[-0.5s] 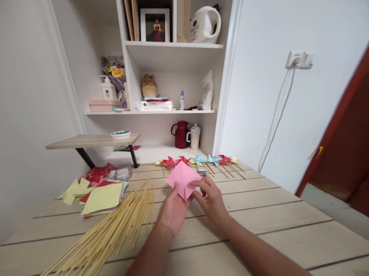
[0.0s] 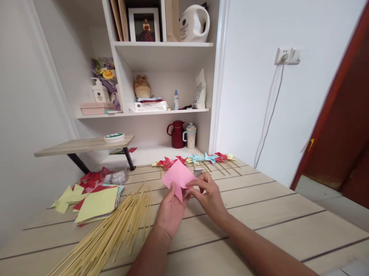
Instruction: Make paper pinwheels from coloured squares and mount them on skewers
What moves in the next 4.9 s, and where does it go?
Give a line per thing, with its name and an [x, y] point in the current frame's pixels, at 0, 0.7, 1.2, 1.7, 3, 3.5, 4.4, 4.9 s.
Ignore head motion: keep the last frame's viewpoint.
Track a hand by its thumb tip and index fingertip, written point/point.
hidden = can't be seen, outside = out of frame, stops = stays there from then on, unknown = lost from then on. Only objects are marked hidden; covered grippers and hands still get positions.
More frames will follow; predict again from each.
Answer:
pink folded paper pinwheel: [179, 178] [181, 178] [180, 182] [194, 192] [191, 179] [195, 182] [191, 185] [191, 187]
left hand: [176, 182]/[183, 178] [176, 183]/[184, 179] [186, 187]/[189, 184] [193, 194]/[193, 193] [190, 189]/[190, 194] [193, 192]/[192, 193] [179, 184]/[186, 184] [185, 186]/[186, 188]
right hand: [188, 187]/[186, 185] [188, 185]/[189, 188] [187, 187]/[189, 190] [196, 185]/[198, 163] [198, 176]/[196, 179] [196, 181]/[195, 183] [194, 181]/[192, 184] [193, 182]/[192, 187]

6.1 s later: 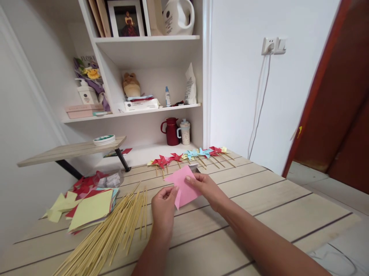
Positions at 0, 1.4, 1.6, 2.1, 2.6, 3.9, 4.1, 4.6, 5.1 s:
pink folded paper pinwheel: [183, 185] [186, 186] [184, 188] [183, 188] [184, 188] [170, 180] stops
left hand: [180, 187]/[179, 189] [177, 183]/[184, 182] [181, 186]/[184, 187] [182, 188]/[183, 190] [182, 188]/[182, 190] [168, 183]/[168, 184] [168, 183]/[169, 185] [170, 184]/[170, 186] [173, 185]/[172, 187]
right hand: [186, 178]/[184, 185] [186, 182]/[186, 180] [184, 186]/[185, 183] [185, 181]/[186, 185] [185, 182]/[185, 182] [180, 190]/[175, 190] [178, 192]/[174, 192] [178, 186]/[179, 191] [179, 185]/[181, 190]

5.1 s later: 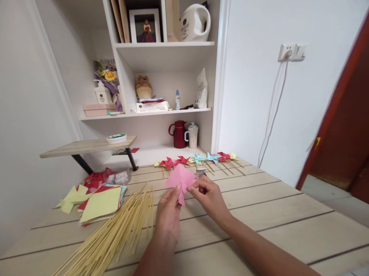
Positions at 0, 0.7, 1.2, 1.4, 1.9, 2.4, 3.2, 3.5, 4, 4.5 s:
pink folded paper pinwheel: [181, 181] [182, 183] [180, 185] [180, 184] [180, 184] [180, 184] [182, 185] [190, 187] [193, 188] [192, 191]
left hand: [183, 186]/[181, 189] [184, 188]/[182, 189] [184, 189]/[183, 189] [184, 189]/[183, 188] [182, 189]/[182, 190] [182, 188]/[181, 189] [182, 188]/[181, 189] [186, 189]/[185, 189] [191, 190]/[189, 191] [187, 188]/[183, 186]
right hand: [188, 187]/[190, 193] [188, 189]/[194, 197] [188, 188]/[191, 191] [189, 187]/[191, 191] [189, 188]/[192, 192] [187, 190]/[191, 196] [190, 186]/[191, 180] [195, 183]/[190, 177] [194, 193]/[189, 183] [191, 190]/[190, 190]

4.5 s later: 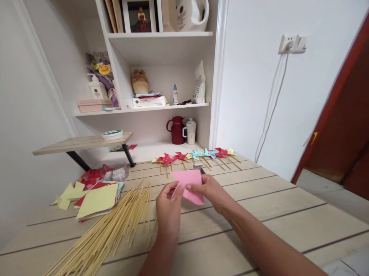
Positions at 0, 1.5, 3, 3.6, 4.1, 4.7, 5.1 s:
left hand: [183, 183]/[179, 181] [186, 184]/[185, 182] [185, 184]/[182, 183] [184, 186]/[182, 184] [182, 182]/[179, 179] [185, 183]/[186, 181] [184, 182]/[184, 182]
right hand: [186, 186]/[186, 185] [189, 179]/[186, 181] [186, 184]/[186, 184] [186, 183]/[185, 185] [189, 178]/[187, 178] [184, 181]/[194, 190] [184, 182]/[189, 187]

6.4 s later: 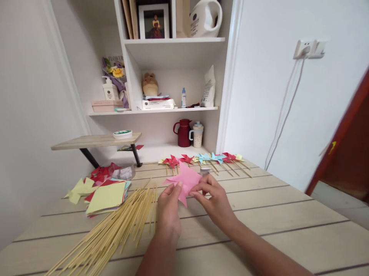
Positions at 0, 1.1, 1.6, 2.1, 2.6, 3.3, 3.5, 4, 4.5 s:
pink folded paper pinwheel: [184, 181] [191, 183] [190, 184] [195, 190] [197, 190] [197, 191] [196, 188] [201, 183] [200, 184]
left hand: [185, 183]/[184, 184] [190, 186]/[191, 190] [189, 188]/[191, 194] [191, 189]/[194, 192] [193, 191]/[198, 194] [192, 190]/[196, 193] [192, 187]/[193, 184] [192, 181]/[193, 184] [200, 189]/[199, 189]
right hand: [190, 191]/[191, 194] [194, 185]/[198, 192] [194, 185]/[196, 185] [201, 187]/[201, 174] [199, 188]/[201, 191] [199, 189]/[199, 192] [199, 188]/[200, 192] [202, 182]/[206, 186] [201, 183]/[202, 186]

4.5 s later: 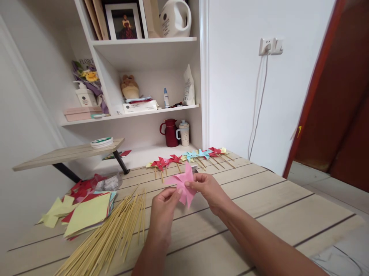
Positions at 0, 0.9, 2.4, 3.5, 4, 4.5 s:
pink folded paper pinwheel: [184, 184] [182, 187] [165, 188] [170, 183] stops
left hand: [184, 190]/[184, 189] [182, 187]/[182, 186] [164, 185]/[165, 189] [171, 184]/[171, 185] stops
right hand: [184, 183]/[187, 186] [182, 186]/[184, 189] [180, 194]/[179, 177] [178, 187]/[180, 192] stops

